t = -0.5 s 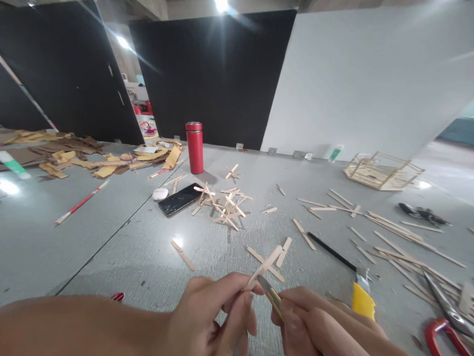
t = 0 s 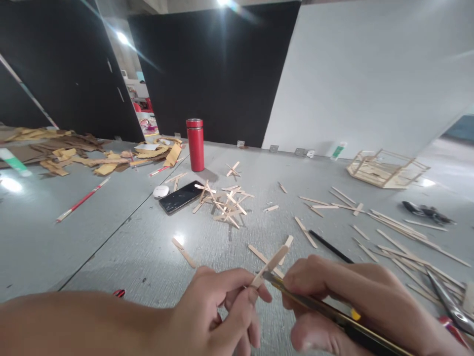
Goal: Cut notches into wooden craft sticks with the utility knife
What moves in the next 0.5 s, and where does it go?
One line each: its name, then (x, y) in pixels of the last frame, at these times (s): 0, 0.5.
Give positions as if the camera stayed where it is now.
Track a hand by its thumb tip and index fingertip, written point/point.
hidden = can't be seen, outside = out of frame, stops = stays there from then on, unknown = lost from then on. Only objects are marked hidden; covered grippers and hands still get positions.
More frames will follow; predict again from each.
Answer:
slotted wooden craft stick: (270, 267) (278, 278)
left hand: (266, 292)/(268, 305) (269, 297)/(270, 317)

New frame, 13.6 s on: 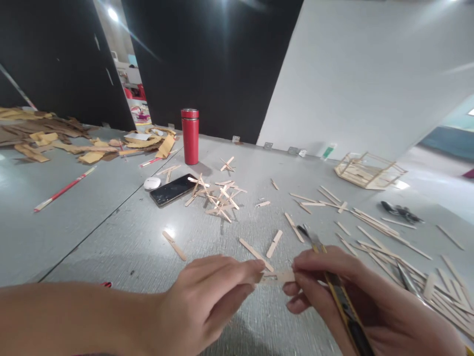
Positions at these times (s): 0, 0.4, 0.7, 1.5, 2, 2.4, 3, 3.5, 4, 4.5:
slotted wooden craft stick: (274, 277) (273, 283) (275, 280) (257, 283) (245, 280) (250, 279) (244, 276) (229, 255) (211, 246) (216, 254)
plain wooden craft stick: (256, 254) (256, 254) (256, 254) (256, 254) (256, 254) (256, 254) (256, 254) (256, 254) (253, 281) (254, 279)
slim black and gold utility knife: hidden (343, 297) (351, 299) (344, 307) outside outside (303, 316) (319, 292) (314, 268) (314, 268)
black pen: (303, 231) (303, 231) (303, 231) (303, 231) (303, 231) (303, 231) (303, 231) (303, 231) (303, 231) (324, 244)
left hand: (243, 289)/(268, 264) (252, 289)/(251, 291) (265, 281)/(265, 283) (243, 280)/(237, 293) (242, 262)/(243, 277) (244, 274)/(251, 286) (233, 275)/(239, 290) (225, 254)/(219, 268) (217, 293)/(247, 282) (235, 318)/(246, 299)

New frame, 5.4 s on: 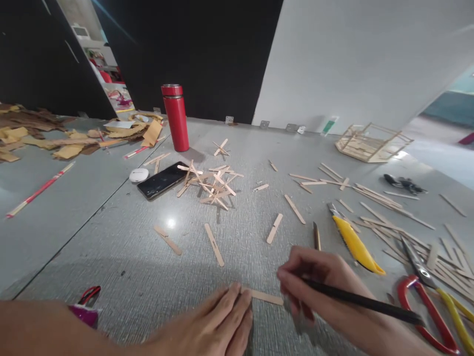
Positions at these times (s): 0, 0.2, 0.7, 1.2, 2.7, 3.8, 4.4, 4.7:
plain wooden craft stick: (261, 296) (251, 287) (248, 283) (248, 283) (254, 286) (250, 285) stops
black pen: (355, 300) (321, 295) (305, 290) (301, 284) (335, 280) (309, 289) stops
left hand: (239, 337)/(248, 310) (242, 335)/(249, 307) (240, 329)/(247, 304) (241, 324)/(246, 306) (244, 341)/(254, 326) (239, 327)/(247, 309) (237, 319)/(247, 309) (241, 321)/(250, 308)
right hand: (275, 272)/(288, 291) (254, 282)/(270, 295) (250, 276)/(276, 302) (249, 271)/(276, 296) (271, 259)/(300, 293) (254, 273)/(279, 301) stops

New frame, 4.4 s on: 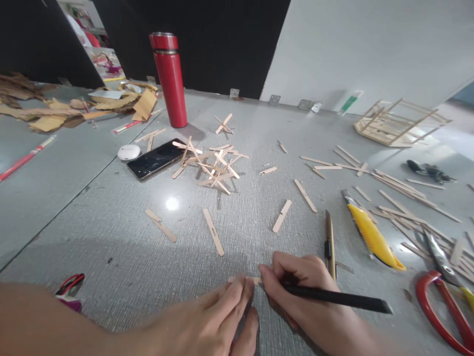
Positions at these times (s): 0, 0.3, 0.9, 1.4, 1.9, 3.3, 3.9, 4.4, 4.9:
plain wooden craft stick: (255, 281) (255, 281) (258, 285) (265, 287) (250, 281) stops
black pen: (335, 298) (334, 294) (469, 288) (396, 317) (328, 296) (329, 290) stops
right hand: (259, 267)/(291, 296) (259, 268)/(291, 298) (340, 234)/(377, 290) (278, 263)/(299, 295) (254, 267)/(274, 302) (254, 268)/(282, 299) (258, 267)/(289, 292) stops

